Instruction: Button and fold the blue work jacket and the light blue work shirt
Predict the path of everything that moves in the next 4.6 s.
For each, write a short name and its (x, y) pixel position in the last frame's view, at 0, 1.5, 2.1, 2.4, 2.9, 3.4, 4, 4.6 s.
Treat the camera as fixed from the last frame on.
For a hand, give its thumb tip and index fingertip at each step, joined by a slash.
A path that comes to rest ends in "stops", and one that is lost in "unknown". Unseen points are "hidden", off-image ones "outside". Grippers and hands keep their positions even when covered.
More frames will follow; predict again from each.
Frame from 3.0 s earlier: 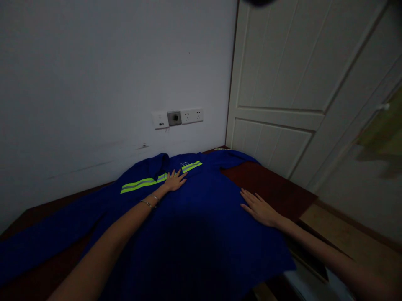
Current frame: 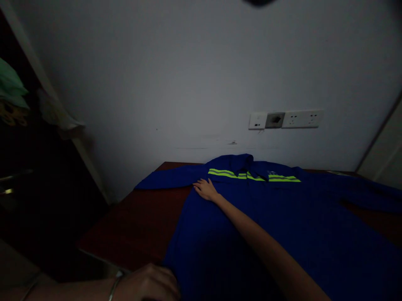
blue work jacket with reflective stripe: (254, 222) (250, 219) (251, 214) (249, 210) (247, 206) (247, 203) stops
left hand: (173, 294)/(178, 292) (164, 243)/(158, 246) (187, 189)/(189, 188) (191, 180)/(192, 179) (205, 170)/(205, 167) (199, 166)/(198, 165) (246, 164)/(245, 161) (240, 169)/(235, 167)
right hand: (196, 186)/(193, 184) (196, 180)/(195, 178) (202, 191)/(199, 187) (208, 176)/(204, 173) (213, 174)/(213, 170) (229, 163)/(227, 165) (254, 167)/(255, 165) (259, 168)/(257, 167)

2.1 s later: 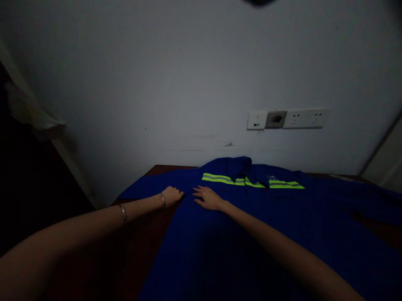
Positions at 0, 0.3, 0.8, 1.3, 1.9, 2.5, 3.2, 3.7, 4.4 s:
blue work jacket with reflective stripe: (250, 227) (248, 222) (246, 217) (245, 214) (244, 213) (243, 210) (245, 209) (242, 212) (246, 208)
left hand: (178, 199)/(181, 197) (182, 187)/(185, 186) (200, 175)/(199, 171) (193, 170)/(192, 168) (244, 168)/(243, 165) (238, 173)/(232, 172) (232, 150)/(230, 152) unknown
right hand: (195, 201)/(191, 195) (202, 183)/(198, 179) (208, 180)/(208, 175) (226, 169)/(223, 170) (253, 172)/(254, 170) (258, 173)/(256, 172) (259, 150)/(259, 152) (271, 160)/(268, 161) (268, 168)/(267, 165)

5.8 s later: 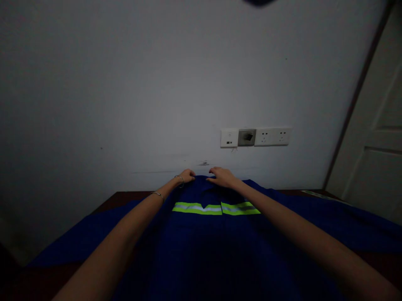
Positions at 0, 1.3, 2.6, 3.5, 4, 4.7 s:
blue work jacket with reflective stripe: (221, 247) (220, 249) (224, 248) (223, 239) stops
right hand: (211, 178)/(211, 173) (214, 171)/(213, 170) (231, 180)/(230, 173) (236, 178)/(234, 180) (238, 176)/(237, 179) (230, 182)/(228, 179)

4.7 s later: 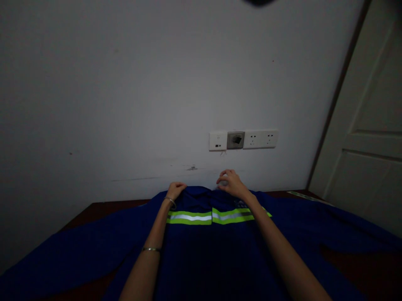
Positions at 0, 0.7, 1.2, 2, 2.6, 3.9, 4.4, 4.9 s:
left hand: (187, 186)/(187, 188) (185, 187)/(185, 186) (200, 196)/(199, 192) (191, 187)/(191, 189) (188, 182)/(190, 183) (190, 180)/(191, 180) (190, 180)/(192, 180) (202, 183)/(202, 180)
right hand: (219, 188)/(217, 184) (222, 196)/(219, 188) (222, 190)/(220, 189) (221, 184)/(220, 183) (228, 189)/(225, 184) (196, 207)/(197, 206) (216, 190)/(217, 186) (220, 183)/(220, 182)

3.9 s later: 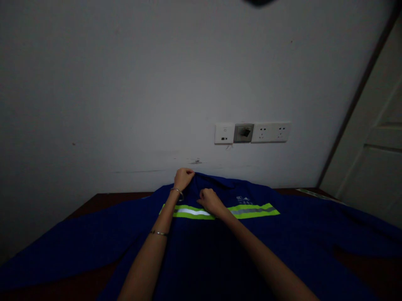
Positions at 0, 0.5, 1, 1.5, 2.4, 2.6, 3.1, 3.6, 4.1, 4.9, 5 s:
left hand: (194, 173)/(194, 174) (194, 173)/(195, 174) (206, 176)/(206, 174) (227, 194)/(227, 187) (232, 195)/(229, 192) (233, 193)/(230, 196) (234, 193)/(226, 188) (197, 177)/(194, 172) stops
right hand: (200, 201)/(200, 200) (221, 184)/(221, 181) (225, 177)/(224, 177) (226, 174)/(225, 174) (228, 168)/(228, 168) (227, 169)/(226, 169) (229, 167)/(227, 168) (230, 166)/(230, 166) (231, 174)/(230, 173) (230, 174)/(230, 174) (229, 177)/(230, 176)

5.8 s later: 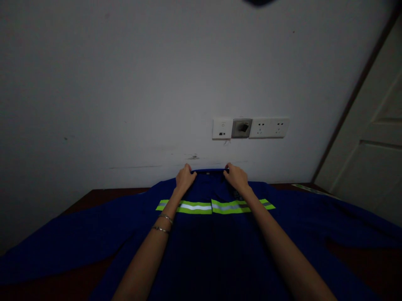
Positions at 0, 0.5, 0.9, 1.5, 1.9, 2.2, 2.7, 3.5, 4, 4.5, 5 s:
left hand: (195, 173)/(192, 171) (202, 193)/(209, 196) (208, 192)/(214, 194) (209, 203)/(211, 201) (204, 198)/(206, 195) (201, 195)/(202, 193) (196, 188)/(199, 185) (189, 170)/(188, 168) (193, 171)/(191, 167) stops
right hand: (225, 171)/(227, 169) (223, 193)/(217, 193) (227, 190)/(218, 192) (221, 197)/(220, 198) (217, 204)/(217, 197) (218, 204)/(217, 196) (215, 197)/(216, 191) (226, 175)/(224, 167) (224, 176)/(222, 172) (225, 173)/(224, 166) (223, 175)/(223, 169)

